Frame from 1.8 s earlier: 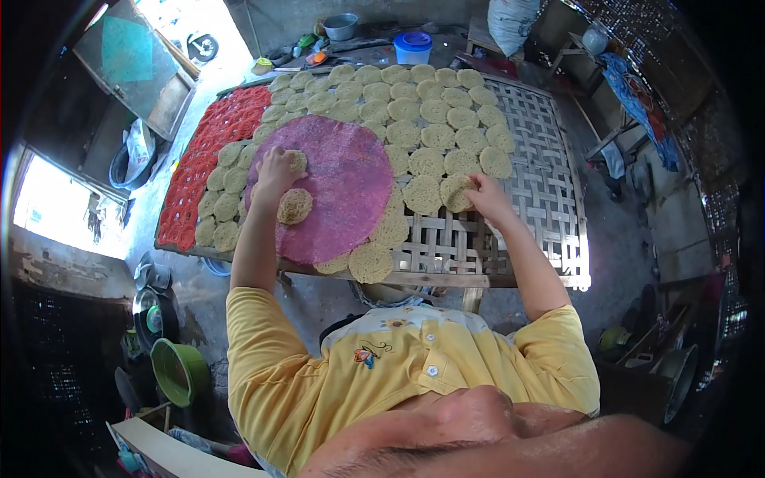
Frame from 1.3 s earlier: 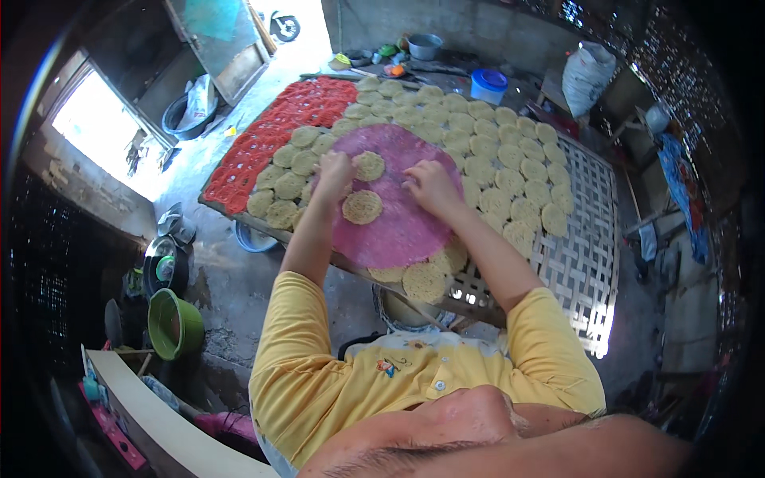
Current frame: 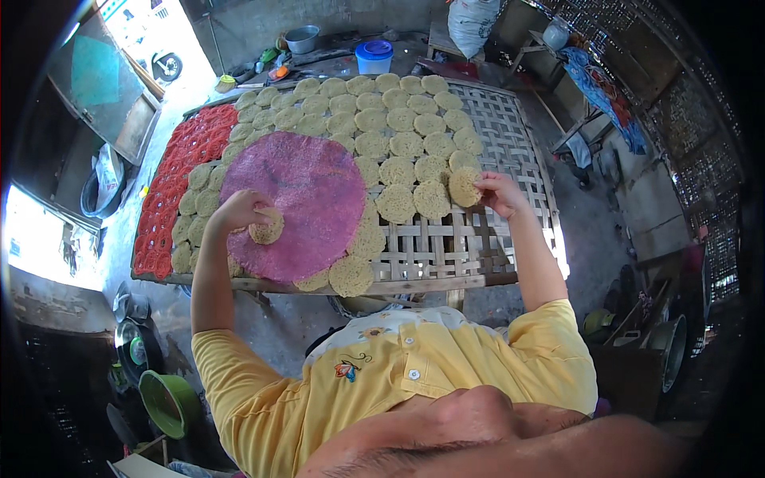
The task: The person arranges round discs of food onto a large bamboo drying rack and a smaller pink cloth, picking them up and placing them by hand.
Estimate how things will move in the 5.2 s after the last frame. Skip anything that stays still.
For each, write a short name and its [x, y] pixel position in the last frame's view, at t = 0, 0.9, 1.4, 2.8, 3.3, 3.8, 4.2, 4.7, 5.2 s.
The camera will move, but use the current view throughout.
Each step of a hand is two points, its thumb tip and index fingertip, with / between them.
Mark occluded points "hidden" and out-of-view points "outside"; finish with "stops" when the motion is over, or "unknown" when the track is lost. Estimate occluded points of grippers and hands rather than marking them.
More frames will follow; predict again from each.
pale yellow food disc: [265, 225] [278, 244] [408, 227] hidden hidden [397, 241] stops
pale yellow food disc: hidden hidden [238, 217] [244, 211] [243, 218] [277, 221] [392, 250] [394, 271] [389, 272]
left hand: [267, 222]/[266, 204] [281, 235]/[279, 214] [398, 231]/[398, 223] [238, 206]/[235, 205] [235, 221]/[228, 204] [272, 219]/[262, 192] [380, 258]/[378, 247] [383, 292]/[386, 274] [309, 274]/[308, 256]
right hand: [477, 184]/[477, 180] [296, 231]/[291, 212] [422, 231]/[419, 225] [258, 200]/[261, 192] [252, 212]/[250, 205] [298, 214]/[290, 206] [409, 251]/[401, 243] [413, 288]/[401, 279] [438, 250]/[433, 235]

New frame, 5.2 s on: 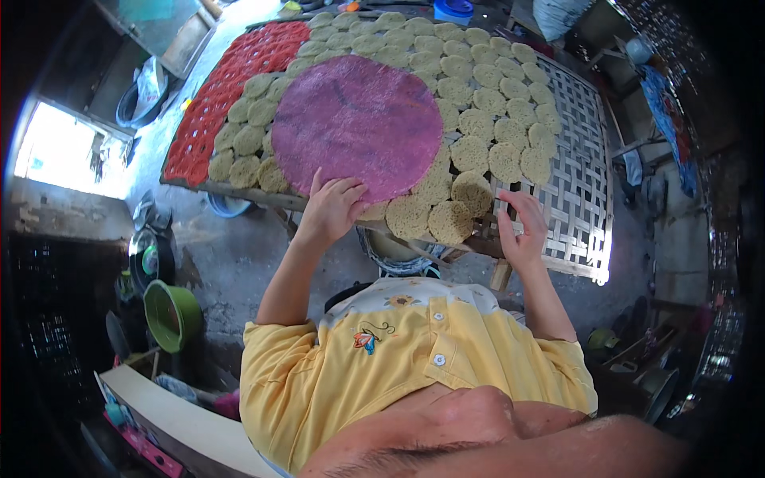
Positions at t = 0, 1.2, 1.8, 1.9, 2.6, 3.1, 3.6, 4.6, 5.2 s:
round pink mesh cloth: [356, 128] [605, 399] [551, 445] stops
pale yellow food disc: hidden hidden hidden hidden hidden [305, 473] [313, 469] outside outside
left hand: [362, 204]/[364, 186] [598, 263]/[611, 261] [631, 338]/[638, 340] [621, 351]/[628, 354] [527, 472]/outside outside outside outside outside
right hand: [505, 213]/[506, 197] [578, 425]/[579, 425] [531, 447]/[513, 454] [529, 433]/[515, 442] outside outside outside outside outside

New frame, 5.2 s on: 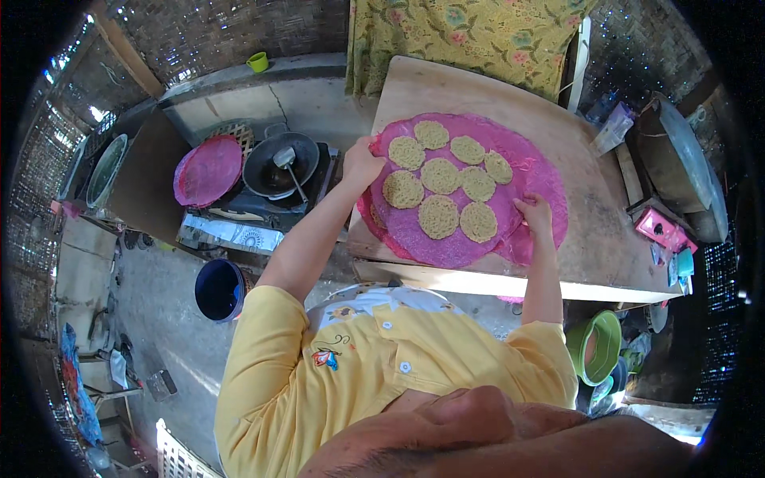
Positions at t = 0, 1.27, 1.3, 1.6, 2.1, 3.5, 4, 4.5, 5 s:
round pink mesh cloth: [445, 191] [191, 240] [176, 266] outside outside stops
pale yellow food disc: [478, 221] [229, 220] [210, 247] [179, 450] outside outside outside hidden hidden
pale yellow food disc: [439, 216] [217, 263] [204, 288] outside outside outside outside outside outside
pale yellow food disc: [403, 189] [174, 251] [160, 279] outside outside outside stops
pale yellow food disc: [477, 183] [186, 213] [166, 245] [159, 464] outside stops
pale yellow food disc: [440, 176] [186, 217] [169, 246] outside outside stops
pale yellow food disc: [497, 167] [161, 163] [136, 196] [128, 456] outside outside stops
pale yellow food disc: [467, 149] [166, 193] [145, 224] outside outside stops
pale yellow food disc: [432, 134] hidden hidden outside outside outside stops
pale yellow food disc: [406, 153] [135, 222] [120, 255] outside outside outside stops
left hand: [382, 160]/[371, 141] [134, 256]/[125, 236] [121, 291]/[110, 272] outside outside outside outside outside outside
right hand: [517, 202]/[527, 193] [201, 133]/[187, 116] [178, 157]/[164, 140] [126, 420]/[109, 418] outside outside outside outside outside

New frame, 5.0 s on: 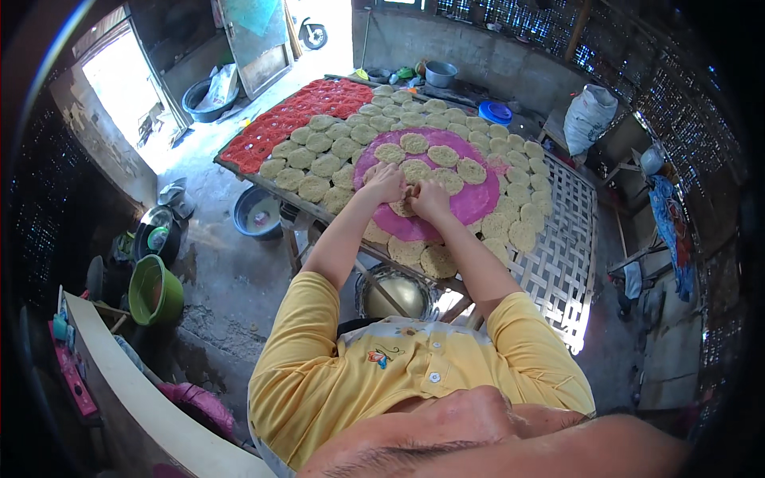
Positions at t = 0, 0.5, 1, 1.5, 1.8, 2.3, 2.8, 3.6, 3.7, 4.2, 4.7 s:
pale yellow food disc: [404, 202] [431, 203] [480, 268] [468, 283] stops
pale yellow food disc: [375, 176] [375, 176] [375, 176] [375, 176] [380, 179] [381, 183] [407, 217] [517, 266] [517, 266] hidden hidden
left hand: [401, 196]/[400, 184] [435, 210]/[442, 178] [461, 267]/[471, 261] [449, 276]/[463, 268] [389, 178]/[385, 171] [379, 180]/[372, 173] [401, 207]/[413, 187] [506, 264]/[522, 256] [503, 248]/[513, 241] [432, 170]/[431, 166] [424, 174]/[423, 163]
right hand: [412, 199]/[419, 192] [436, 212]/[438, 204] [498, 281]/[492, 269] [493, 298]/[484, 283] [455, 223]/[454, 211] [388, 181]/[381, 164] [423, 216]/[422, 207] [523, 289]/[520, 276] [529, 290]/[525, 275] [483, 208]/[484, 203] [446, 184]/[451, 177]

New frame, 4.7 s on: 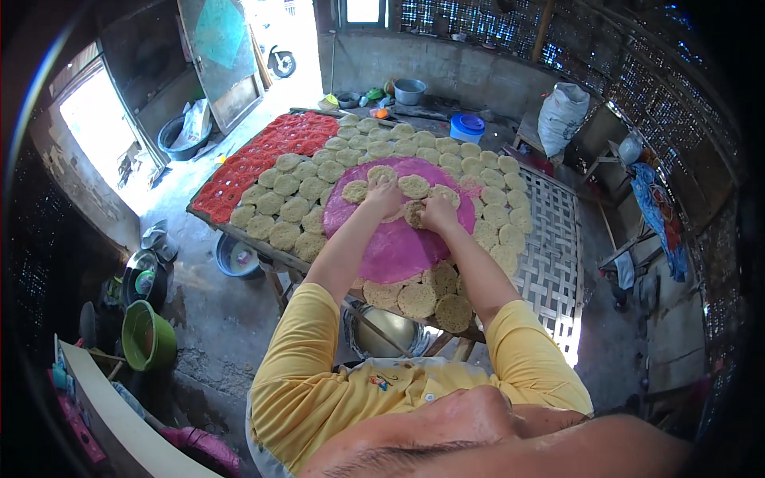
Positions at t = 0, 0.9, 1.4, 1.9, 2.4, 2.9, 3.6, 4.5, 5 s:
pale yellow food disc: [416, 214] [443, 226] [489, 299] [486, 318] stops
pale yellow food disc: [388, 210] [388, 210] [388, 209] [400, 220] [525, 289] [526, 327] [518, 324] hidden hidden
pale yellow food disc: [445, 196] [445, 196] [445, 196] [445, 196] [445, 196] [445, 196] [445, 196] [437, 198] [461, 188]
left hand: [397, 204]/[396, 192] [394, 210]/[398, 203] [382, 200]/[398, 194] [399, 211]/[410, 195] [511, 288]/[533, 273] [476, 252]/[490, 223] [434, 222]/[438, 200] [426, 193]/[423, 183] [421, 184]/[422, 177]
right hand: [421, 212]/[425, 204] [452, 230]/[452, 219] [499, 306]/[498, 297] [489, 338]/[486, 329] [529, 283]/[511, 281] [529, 325]/[538, 307] [527, 327]/[544, 305] [433, 205]/[440, 195] [475, 184]/[472, 183]

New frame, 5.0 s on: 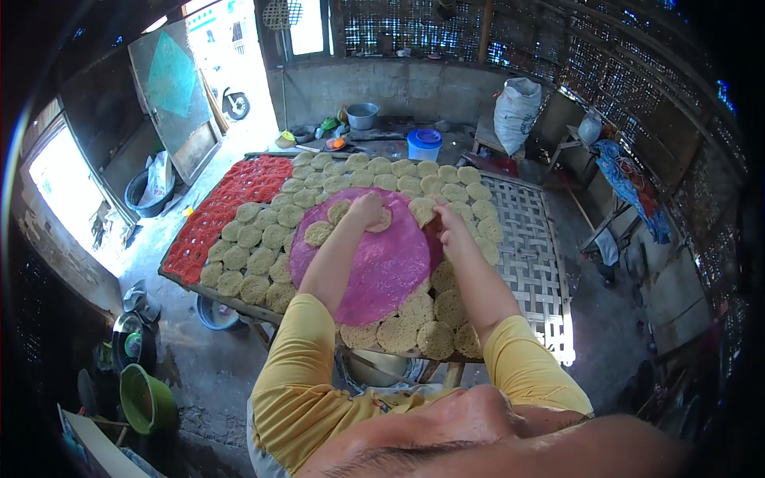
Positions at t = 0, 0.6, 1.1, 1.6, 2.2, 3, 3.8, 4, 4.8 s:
pale yellow food disc: [422, 212] [545, 315] [532, 336] [537, 339] stops
pale yellow food disc: [378, 220] [375, 225] [367, 225] [371, 231] [371, 233] [581, 310] [562, 347] [561, 346] [559, 341]
pale yellow food disc: [318, 233] [318, 233] [318, 233] [318, 233] hidden hidden hidden [331, 235] [331, 216]
left hand: [382, 216]/[382, 207] [368, 217]/[371, 214] [363, 219]/[364, 211] [372, 226]/[369, 219] [364, 198]/[365, 175] [338, 223]/[324, 213] [337, 223]/[322, 215] [341, 219]/[329, 211] [343, 220]/[331, 201]
right hand: [435, 204]/[432, 204] [558, 306]/[553, 306] [544, 337]/[549, 329] [381, 225]/[376, 231] [377, 238]/[385, 233] [581, 311]/[584, 299] [571, 342]/[579, 342] [533, 301]/[541, 294] [375, 223]/[377, 222]

